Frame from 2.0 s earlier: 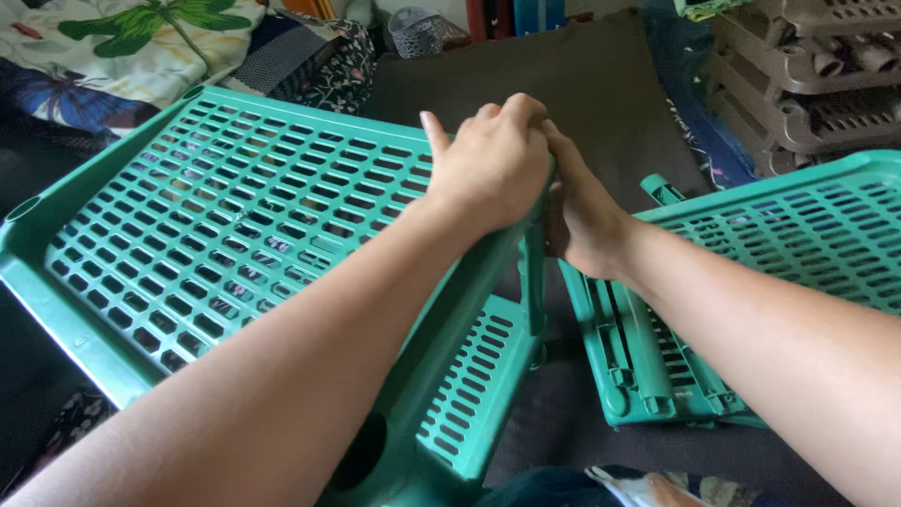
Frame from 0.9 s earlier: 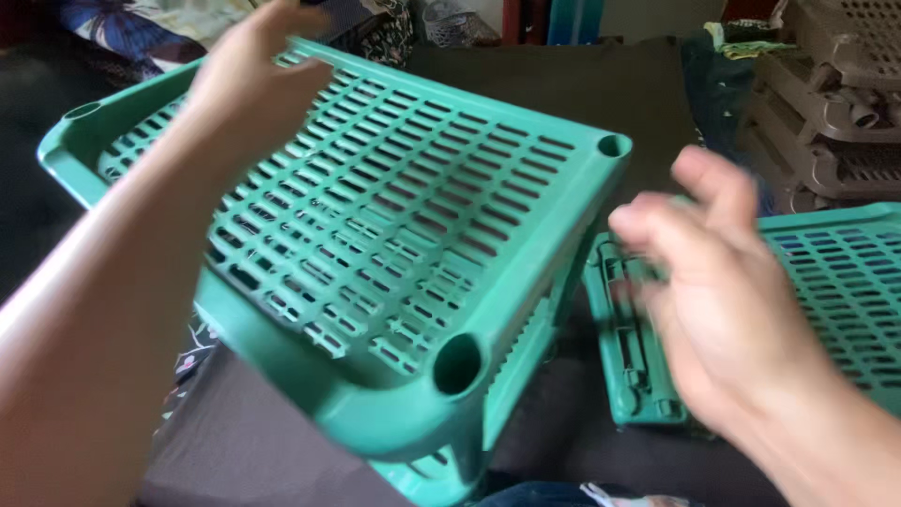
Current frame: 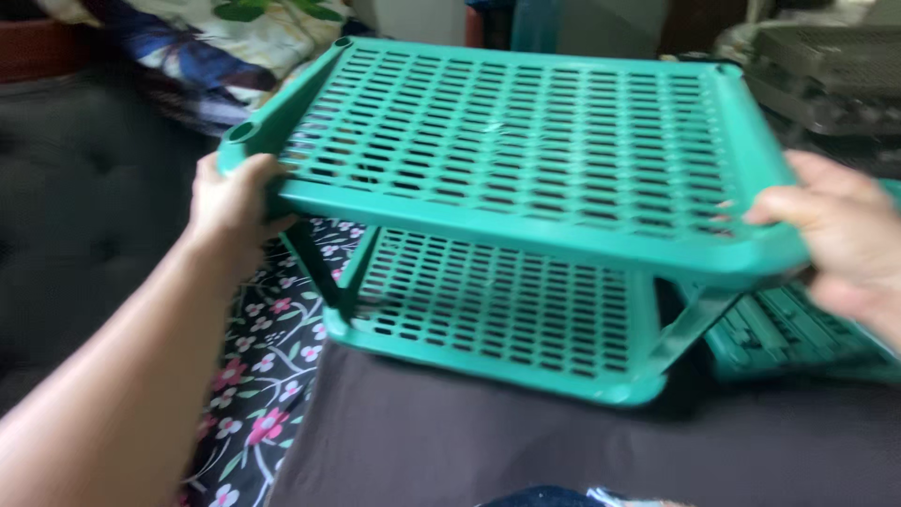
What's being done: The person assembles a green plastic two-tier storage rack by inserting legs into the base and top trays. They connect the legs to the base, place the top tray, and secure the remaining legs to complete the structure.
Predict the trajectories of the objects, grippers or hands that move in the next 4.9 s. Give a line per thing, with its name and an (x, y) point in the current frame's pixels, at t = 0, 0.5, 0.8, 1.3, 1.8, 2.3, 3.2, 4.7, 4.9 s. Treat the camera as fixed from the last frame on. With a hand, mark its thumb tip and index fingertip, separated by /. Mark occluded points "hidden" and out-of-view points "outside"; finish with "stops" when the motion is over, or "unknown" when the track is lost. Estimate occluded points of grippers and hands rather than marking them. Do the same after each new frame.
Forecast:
green two-tier plastic rack: (500, 211) (511, 206) (498, 210) (504, 221) (519, 239) (511, 248) (508, 254) (508, 249) (512, 247)
left hand: (284, 163)/(273, 148) (342, 205)/(267, 205) (334, 206)/(286, 201) (347, 250)/(338, 201) (456, 280)/(432, 243) (456, 306)/(446, 288) (460, 318)/(434, 286) (511, 368)/(477, 304) (506, 367)/(474, 313)
right hand: (753, 216)/(733, 172) (729, 137)/(697, 113) (671, 104)/(675, 47) (576, 204)/(490, 181) (683, 192)/(598, 168) (556, 295)/(486, 188) (437, 298)/(393, 268) (504, 330)/(453, 318) (510, 325)/(456, 318)

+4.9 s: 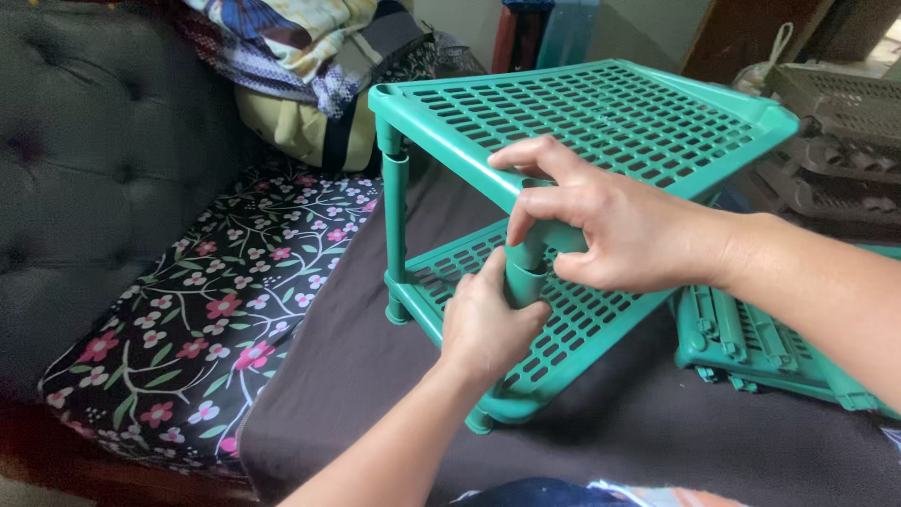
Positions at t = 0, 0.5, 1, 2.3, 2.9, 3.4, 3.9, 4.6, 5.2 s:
green two-tier plastic rack: (556, 211) (548, 214) (527, 205) (522, 200) (520, 206) (522, 206) (523, 203) (520, 203) (519, 194)
left hand: (540, 312)/(514, 264) (565, 314)/(558, 278) (555, 325)/(556, 295) (555, 324)/(552, 296) (554, 325)/(554, 292) (555, 324)/(553, 296) (546, 327)/(549, 295) (559, 314)/(559, 298) (555, 312)/(556, 298)
right hand: (567, 258)/(523, 244) (579, 265)/(535, 254) (570, 255)/(529, 250) (563, 268)/(522, 263) (562, 270)/(524, 263) (564, 272)/(525, 261) (564, 274)/(530, 261) (473, 182)/(480, 150) (475, 183)/(475, 160)

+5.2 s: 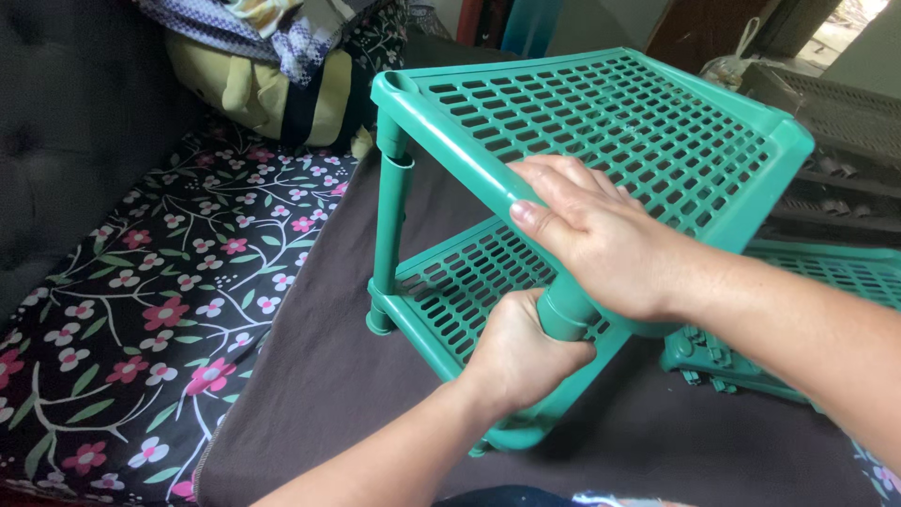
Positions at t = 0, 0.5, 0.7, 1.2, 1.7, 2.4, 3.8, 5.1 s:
green two-tier plastic rack: (556, 218) (544, 230) (554, 228) (556, 242) (558, 241) (547, 197) (598, 245) (587, 223)
left hand: (587, 351)/(584, 334) (588, 359)/(588, 337) (588, 360)/(592, 334) (581, 361)/(579, 344) (409, 268)/(411, 261) (449, 198)/(428, 150) (562, 283)/(559, 266) (561, 290)/(542, 294)
right hand: (517, 210)/(505, 174) (649, 51)/(599, 37) (593, 82)/(579, 43) (473, 172)/(485, 82) (539, 296)/(551, 183) (706, 234)/(689, 148) (530, 255)/(516, 200) (472, 175)/(461, 155)

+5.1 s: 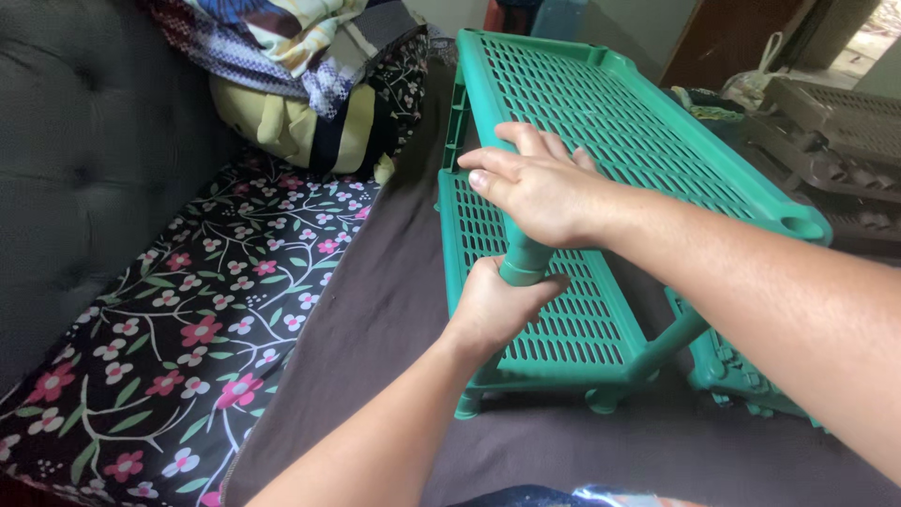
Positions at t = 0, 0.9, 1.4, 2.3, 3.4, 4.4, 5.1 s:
green two-tier plastic rack: (584, 218) (575, 199) (597, 219) (630, 213) (611, 209) (637, 224) (638, 166)
left hand: (563, 283)/(546, 288) (556, 281)/(544, 283) (529, 196)/(530, 230) (521, 198)/(535, 234) (676, 189)/(665, 173) (497, 160)/(451, 175) (465, 29)/(447, 58)
right hand: (475, 178)/(466, 162) (460, 173)/(454, 156) (891, 177)/(798, 216) (809, 196)/(713, 227) (753, 209)/(727, 216) (824, 176)/(726, 190) (728, 206)/(657, 201)

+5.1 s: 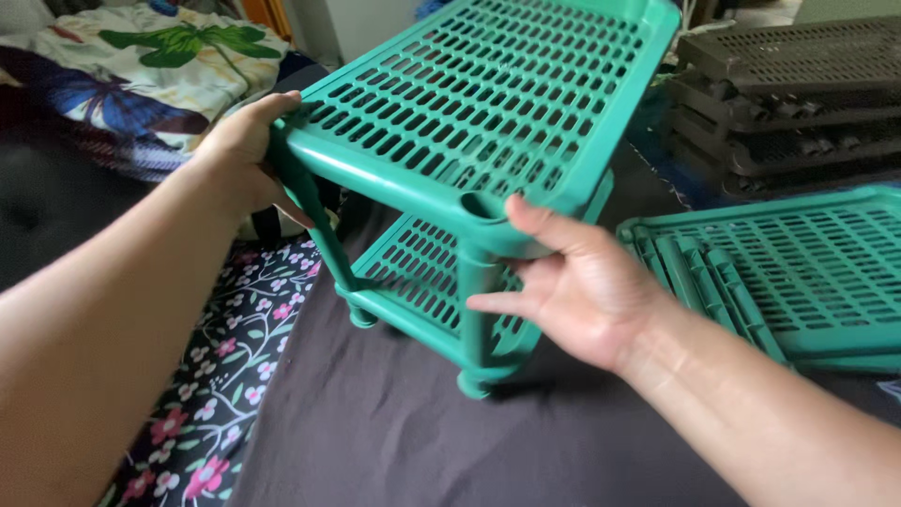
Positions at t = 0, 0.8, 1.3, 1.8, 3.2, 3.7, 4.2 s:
green two-tier plastic rack: (472, 176) (422, 228) (462, 213) (489, 150) (474, 157) stops
green plastic rack leg: (746, 303) (746, 303) (746, 303) hidden (746, 303) (653, 308) (739, 265)
left hand: (295, 92)/(304, 117) (387, 186)/(302, 182) (390, 212)/(335, 182) (334, 136)/(337, 103) (601, 331)/(592, 286) (631, 310)/(634, 325) (699, 297)/(659, 302)
right hand: (522, 203)/(494, 206) (502, 182)/(468, 198) (561, 139)/(542, 143) (532, 124)/(514, 127) (730, 330)/(759, 304) (648, 338)/(620, 329) (718, 348)/(716, 323)

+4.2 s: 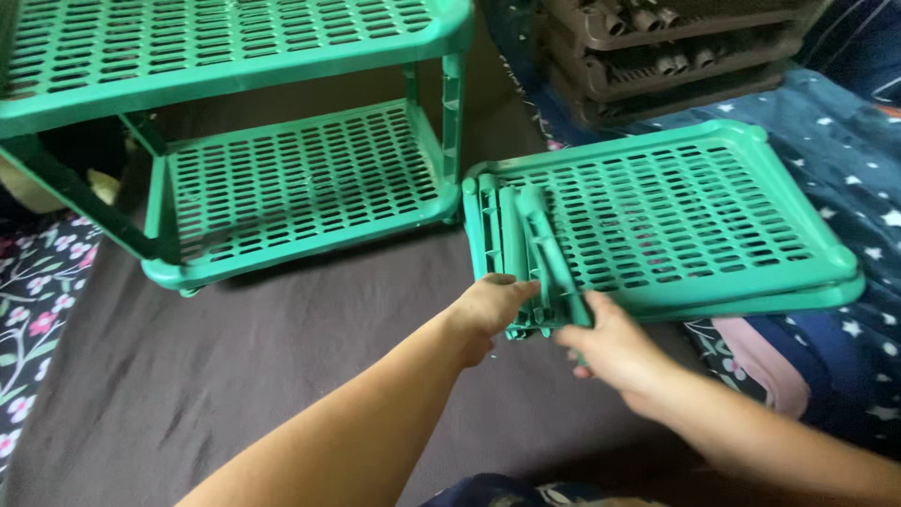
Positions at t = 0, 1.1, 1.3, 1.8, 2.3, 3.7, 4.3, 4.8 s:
green slotted plastic tray: (662, 218) (701, 190) (714, 179) (731, 166) (715, 164) (701, 175) (711, 146) (686, 158)
green slotted plastic tray: (690, 306) (690, 306) (690, 306) (690, 306) (690, 306) (690, 306) (704, 246) (696, 254)
green plastic rack leg: (553, 261) (608, 227) (615, 215) (646, 182) (644, 171) (631, 171) (648, 130) (621, 150)
left hand: (537, 282)/(509, 281) (549, 262)/(527, 277) (551, 251)/(528, 265) (561, 209)/(526, 228) (553, 186)/(517, 211) (562, 204)/(527, 225) (564, 154)/(540, 175) (563, 296)/(468, 283)
right hand: (555, 333)/(561, 301) (694, 291)/(690, 292) (685, 325)/(676, 321) (639, 318)/(624, 327) (613, 292)/(604, 290) (639, 329)/(625, 352) (649, 227)/(638, 225) (634, 239)/(628, 232)

